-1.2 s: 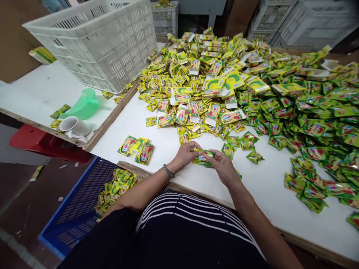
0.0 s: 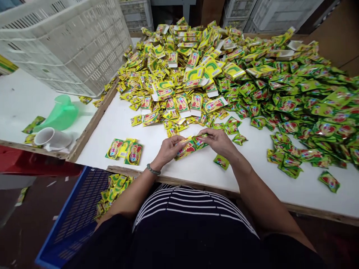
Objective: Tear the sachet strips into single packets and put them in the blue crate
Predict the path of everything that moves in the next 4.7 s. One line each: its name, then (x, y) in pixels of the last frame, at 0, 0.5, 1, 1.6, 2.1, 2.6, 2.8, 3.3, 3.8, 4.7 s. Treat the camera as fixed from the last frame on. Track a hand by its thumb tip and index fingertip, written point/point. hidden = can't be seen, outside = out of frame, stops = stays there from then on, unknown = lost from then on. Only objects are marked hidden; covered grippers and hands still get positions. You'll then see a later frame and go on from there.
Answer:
small yellow printed carton: (185, 149) (185, 154) (187, 153) (186, 154) (185, 148) (184, 155) (181, 154) (183, 156) (183, 156) (152, 152)
left hand: (190, 143)/(187, 142) (194, 151)/(190, 144) (192, 147)/(189, 142) (193, 147)/(190, 140) (189, 143)/(186, 135) (190, 148)/(187, 141) (187, 146)/(181, 139) (188, 148)/(187, 142) (190, 152)/(190, 145) (160, 145)/(161, 144)
right hand: (198, 139)/(197, 137) (193, 142)/(193, 136) (195, 142)/(197, 131) (195, 146)/(195, 140) (199, 143)/(201, 137) (194, 147)/(192, 142) (192, 147)/(187, 142) (192, 147)/(190, 144) (193, 150)/(191, 146) (203, 141)/(200, 138)

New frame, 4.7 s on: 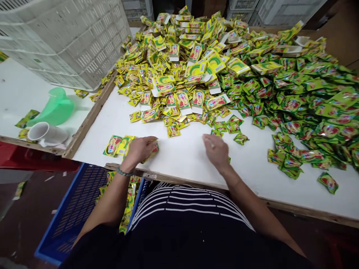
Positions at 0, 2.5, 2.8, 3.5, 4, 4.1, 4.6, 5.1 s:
small yellow printed carton: (150, 150) (108, 144) stops
small yellow printed carton: (150, 115) (151, 115) (159, 122) (187, 148) (187, 151) stops
left hand: (159, 142)/(160, 141) (156, 108)/(142, 111) unknown

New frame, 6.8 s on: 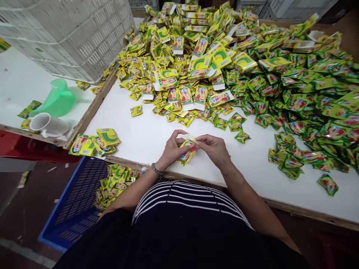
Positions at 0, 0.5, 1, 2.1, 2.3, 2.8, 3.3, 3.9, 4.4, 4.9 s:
small yellow printed carton: (188, 151) (190, 151) (178, 150) (157, 148) stops
small yellow printed carton: (173, 96) (173, 96) (173, 96) (173, 96) (173, 96) (173, 96) (174, 98) (197, 123) (202, 139) (204, 142)
green and yellow sachet pair: hidden hidden (221, 122) (216, 127) (215, 124) (208, 126) (217, 127) (225, 123) (220, 127) (223, 129)
left hand: (196, 146)/(187, 136) (196, 144)/(192, 136) (182, 143)/(181, 141) (184, 127)/(188, 121) (199, 126)/(197, 120) (209, 129)/(202, 128) (174, 115)/(171, 105) (193, 125)/(191, 123) (203, 135)/(198, 131) (207, 139)/(202, 135)
right hand: (195, 143)/(194, 141) (202, 144)/(195, 143) (195, 142)/(192, 141) (217, 125)/(215, 125) (218, 125)/(217, 123) (211, 127)/(208, 126) (211, 127)/(211, 130) (217, 124)/(221, 130) (214, 126)/(215, 129) (213, 130)/(220, 137)

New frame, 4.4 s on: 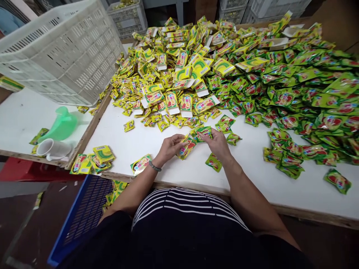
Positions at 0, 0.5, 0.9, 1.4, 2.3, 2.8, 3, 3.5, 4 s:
left hand: (190, 144)/(187, 139) (193, 148)/(191, 142) (191, 144)/(192, 142) (198, 153)/(191, 142) (194, 146)/(190, 140) (191, 143)/(188, 137) (187, 139)/(183, 132) (186, 139)/(184, 135) (189, 143)/(186, 133)
right hand: (200, 133)/(203, 135) (198, 137)/(207, 143) (197, 137)/(202, 143) (195, 139)/(197, 145) (190, 141)/(189, 145) (186, 145)/(187, 145) (188, 142)/(190, 136) (187, 141)/(187, 137) (189, 139)/(190, 130)

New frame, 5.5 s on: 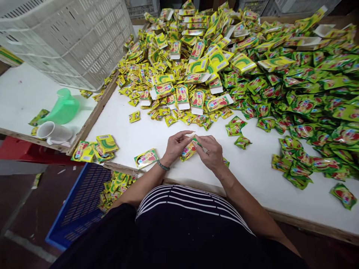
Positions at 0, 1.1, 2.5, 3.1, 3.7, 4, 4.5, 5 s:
small yellow printed carton: (189, 149) (129, 147) stops
small yellow printed carton: (197, 100) (197, 100) (197, 100) (197, 100) (197, 100) (197, 100) (201, 103) (200, 111)
green foil sachet: (225, 162) (225, 162) hidden (206, 148) (210, 140) (226, 132) (240, 126) (241, 126)
yellow foil sachet: hidden hidden (197, 142) (198, 142) (199, 138) (207, 133) (213, 127) (218, 128)
left hand: (194, 138)/(194, 133) (187, 126)/(187, 124) (201, 146)/(194, 139) (198, 144)/(197, 142) (205, 143)/(199, 137) (198, 117)/(206, 107) (194, 111)/(204, 98) (193, 123)/(196, 109)
right hand: (195, 143)/(191, 136) (213, 162)/(218, 156) unknown

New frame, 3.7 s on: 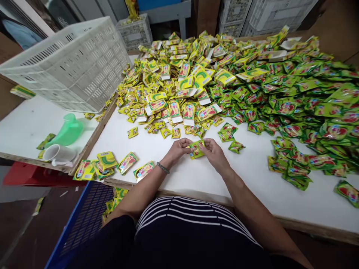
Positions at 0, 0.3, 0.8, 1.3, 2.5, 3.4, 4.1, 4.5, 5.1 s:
small yellow printed carton: (189, 113) (189, 113) (193, 115) (193, 122) (195, 153) (195, 152) (194, 152) (192, 150) (190, 153)
green foil sachet: (196, 149) (210, 140) (222, 133) (223, 134) hidden hidden hidden hidden hidden
yellow foil sachet: (194, 147) (200, 142) (205, 136) (210, 136) hidden hidden hidden hidden hidden
left hand: (199, 152)/(193, 146) (190, 128)/(197, 118) (187, 122)/(195, 110) (188, 133)/(189, 121) (200, 154)/(198, 146) (199, 148)/(196, 145) (197, 146)/(196, 140) (194, 143)/(192, 135) (195, 146)/(189, 138)
right hand: (196, 147)/(200, 144) (204, 140)/(205, 143) (211, 136)/(214, 142) (215, 134)/(216, 136) unknown

